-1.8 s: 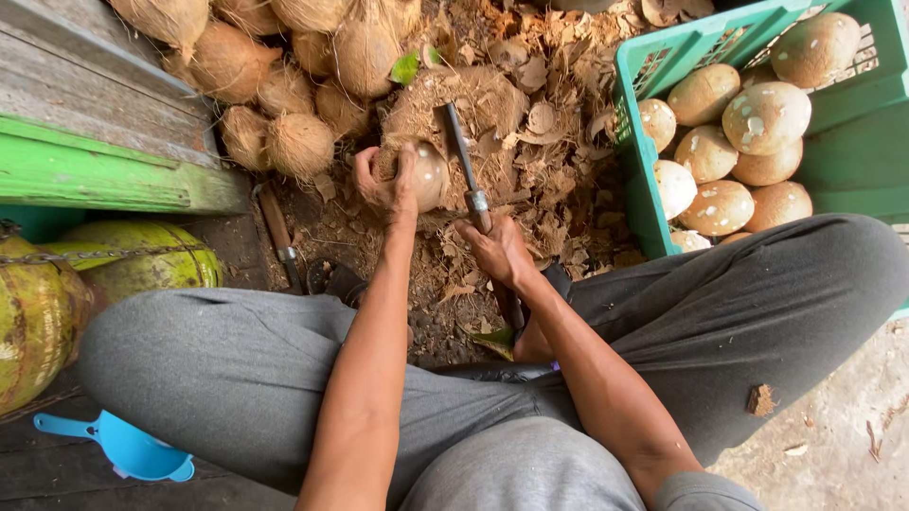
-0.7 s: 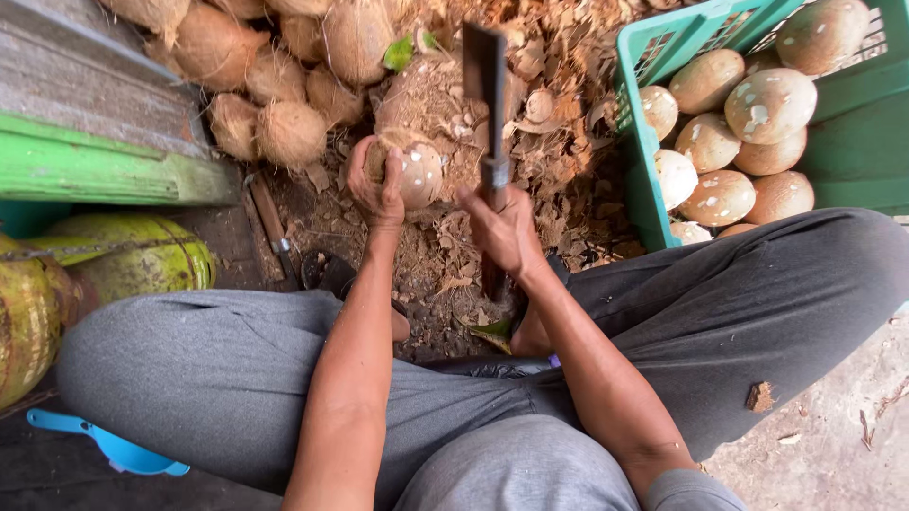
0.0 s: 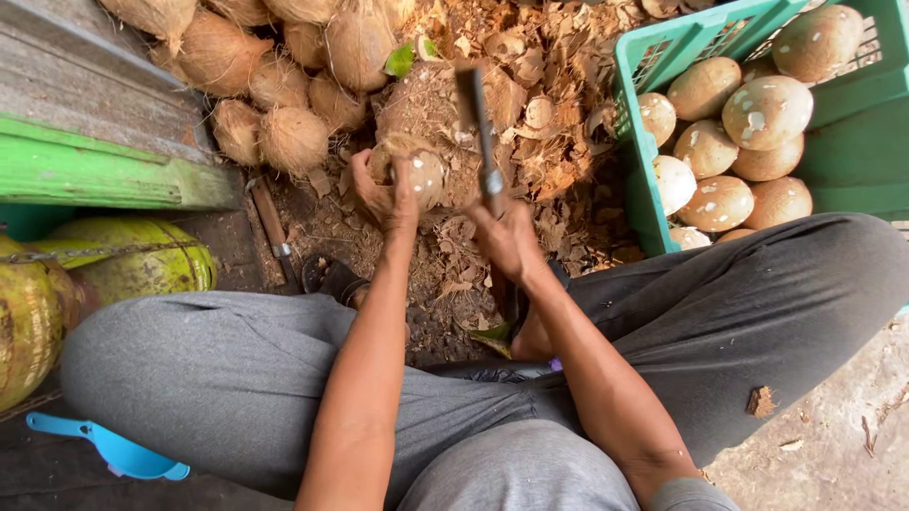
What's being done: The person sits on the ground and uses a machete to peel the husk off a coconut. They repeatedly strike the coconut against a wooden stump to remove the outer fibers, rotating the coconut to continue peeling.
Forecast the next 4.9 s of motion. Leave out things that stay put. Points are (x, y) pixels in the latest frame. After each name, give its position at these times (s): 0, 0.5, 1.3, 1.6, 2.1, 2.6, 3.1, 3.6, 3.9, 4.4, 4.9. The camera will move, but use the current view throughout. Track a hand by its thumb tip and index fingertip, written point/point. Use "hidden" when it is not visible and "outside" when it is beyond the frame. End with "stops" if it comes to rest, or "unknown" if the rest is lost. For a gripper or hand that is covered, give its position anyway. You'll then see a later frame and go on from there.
machete with wooden handle: (491, 182) (482, 193) (480, 201) (493, 177) (476, 196) (475, 206) (456, 202) (463, 198) (465, 206) (474, 207) (464, 213)
left hand: (399, 151)/(377, 152) (388, 147)/(368, 153) (373, 130)/(375, 143) (369, 128)/(379, 140) (371, 116)/(381, 146) (373, 119)/(381, 156) (373, 128)/(382, 154) (372, 132)/(391, 146) (375, 128)/(386, 145) (380, 128)/(387, 163) (384, 133)/(376, 145)
right hand: (472, 209)/(477, 225) (464, 218)/(470, 228) (466, 224)/(477, 232) (474, 200)/(494, 222) (457, 199)/(468, 223) (454, 221)/(475, 240) (444, 224)/(455, 242) (452, 218)/(464, 239) (449, 237)/(454, 248) (458, 228)/(476, 246) (450, 232)/(467, 250)

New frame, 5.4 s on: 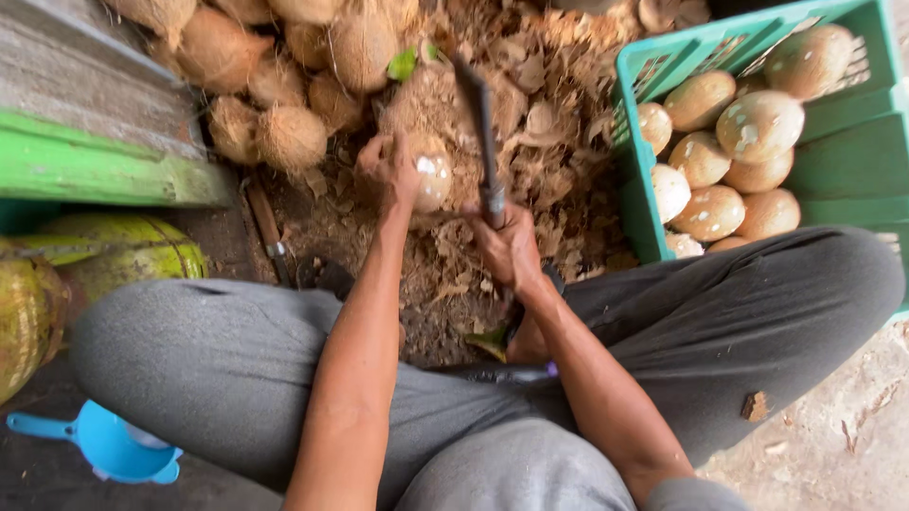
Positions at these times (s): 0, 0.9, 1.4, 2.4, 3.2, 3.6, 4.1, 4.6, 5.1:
machete with wooden handle: (491, 197) (468, 214) (462, 216) (490, 193) (479, 197) (469, 207) (471, 202) (472, 203) (474, 210)
left hand: (401, 139)/(400, 156) (375, 136)/(382, 149) (365, 154)/(371, 161) (371, 144)/(388, 153) (393, 118)/(399, 141) (393, 106)/(400, 140) (405, 148)/(393, 143) (399, 133)/(398, 148) (397, 133)/(401, 155)
right hand: (475, 220)/(473, 235) (452, 228)/(465, 246) (446, 240)/(456, 248) (476, 211)/(485, 225) (457, 210)/(472, 235) (455, 212)/(456, 222) (450, 226)/(465, 241) (453, 225)/(476, 246) (458, 221)/(471, 241)

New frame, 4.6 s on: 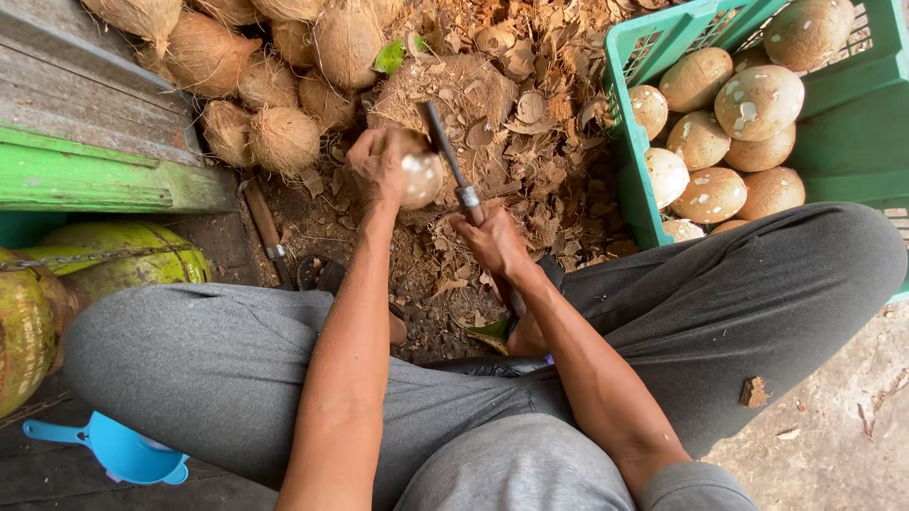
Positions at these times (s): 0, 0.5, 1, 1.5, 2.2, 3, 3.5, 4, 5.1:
machete with wooden handle: (467, 196) (470, 204) (468, 205) (461, 204) (490, 168) (467, 203) (470, 194) stops
left hand: (393, 129)/(394, 144) (390, 129)/(396, 152) (391, 127)/(390, 141) (388, 133)/(387, 142) (392, 132)/(381, 134) (395, 135)/(380, 127) (407, 153)/(385, 136) (389, 133)/(391, 141) (387, 139)/(391, 150)
right hand: (450, 219)/(474, 239) (455, 215)/(469, 235) (452, 223)/(471, 239) (451, 219)/(457, 237) (466, 192)/(481, 219) (459, 226)/(462, 229) (458, 219)/(467, 223) (459, 207)/(471, 230) (463, 215)/(469, 230)

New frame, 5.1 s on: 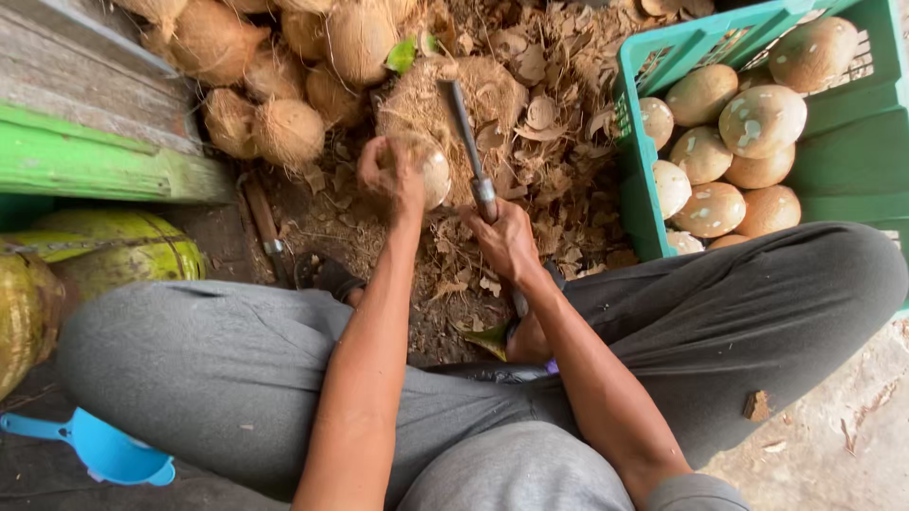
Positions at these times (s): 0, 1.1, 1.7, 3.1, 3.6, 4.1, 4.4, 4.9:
partly shelled coconut: (415, 173) (410, 176) (413, 166) (414, 173) (412, 167) (400, 162) (417, 163) (409, 162)
left hand: (397, 131)/(400, 143) (400, 141)/(392, 138) (404, 132)/(397, 126) (403, 136)/(387, 152) (406, 140)/(381, 145) (361, 137)/(367, 147) (406, 124)/(394, 122) (393, 117)/(393, 127)
right hand: (470, 213)/(474, 229) (462, 231)/(472, 243) (463, 232)/(466, 225) (466, 211)/(472, 227) (460, 225)/(474, 244) (478, 210)/(489, 228) (464, 214)/(481, 231) (471, 202)/(475, 218)

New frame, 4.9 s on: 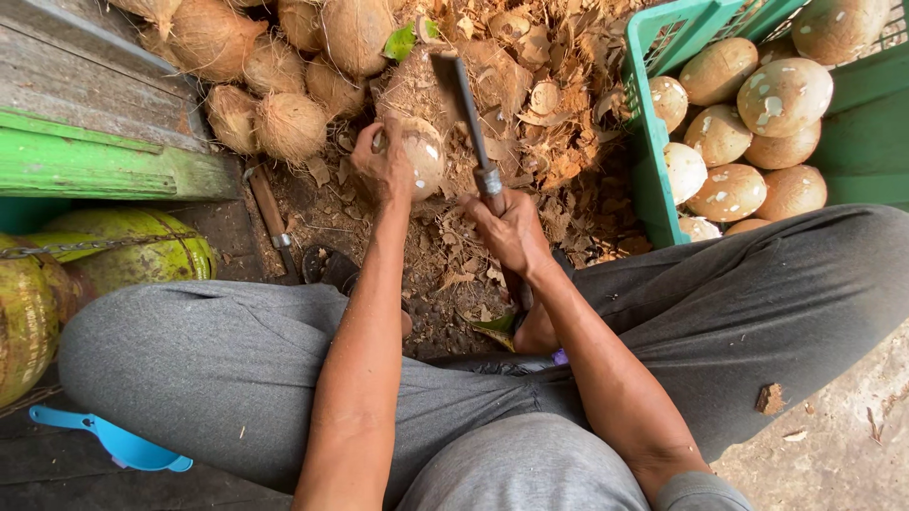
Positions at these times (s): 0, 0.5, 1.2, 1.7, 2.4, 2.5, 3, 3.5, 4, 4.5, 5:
partly shelled coconut: (409, 158) (411, 152) (414, 156) (405, 162) (411, 163) (411, 157) (390, 150) (415, 159) (419, 155) (422, 155) (402, 162)
machete with wooden handle: (489, 180) (503, 164) (478, 177) (478, 176) (489, 181) (487, 188) (464, 195) (495, 177) (469, 189) stops
left hand: (390, 112)/(392, 122) (388, 121)/(395, 128) (392, 117)/(394, 125) (379, 124)/(386, 137) (392, 126)/(398, 132) (391, 121)/(399, 129) (358, 111)/(360, 117) (388, 117)/(393, 127) (410, 129)/(406, 127) (400, 124)/(404, 128) (398, 135)/(389, 143)
right hand: (469, 198)/(474, 214) (468, 185)/(480, 215) (458, 195)/(472, 217) (462, 203)/(477, 223) (465, 202)/(472, 219) (461, 192)/(473, 217) (455, 225)/(472, 242) (470, 192)/(487, 218) (458, 205)/(471, 228) (465, 213)/(477, 228) (459, 214)/(481, 231)

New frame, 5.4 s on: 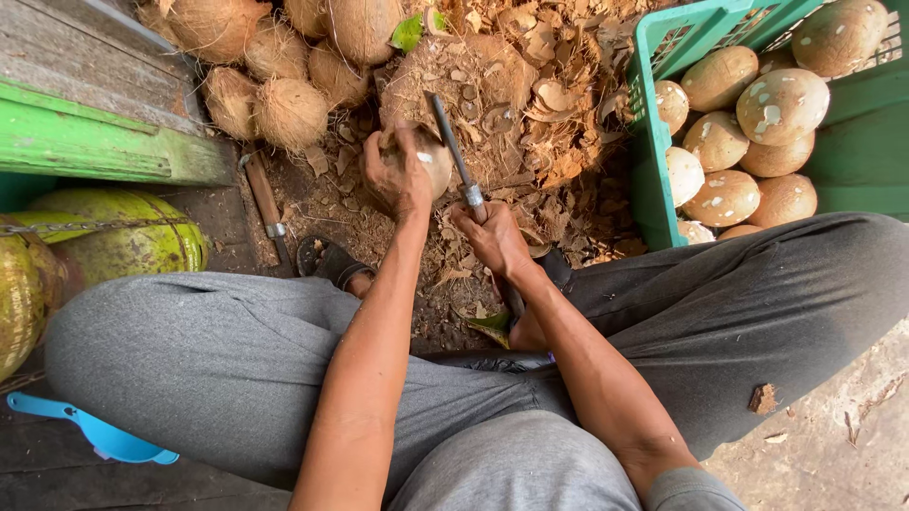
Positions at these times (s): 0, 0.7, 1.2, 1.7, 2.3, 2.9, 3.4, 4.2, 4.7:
machete with wooden handle: (473, 196) (485, 184) (487, 176) (485, 171) (460, 182) (460, 183) (473, 184) (482, 177) (497, 166)
left hand: (402, 127)/(382, 130) (395, 126)/(383, 124) (372, 120)/(383, 130) (385, 119)/(391, 136) (384, 112)/(393, 130) (381, 111)/(387, 130) (384, 110)/(395, 127) (400, 117)/(384, 130) (420, 148)/(395, 135)
right hand: (451, 210)/(469, 237) (468, 204)/(477, 223) (473, 198)/(489, 216) (464, 194)/(484, 219) (446, 201)/(459, 218) (450, 208)/(461, 224) (456, 203)/(473, 228) (461, 200)/(473, 216) (479, 193)/(487, 194)

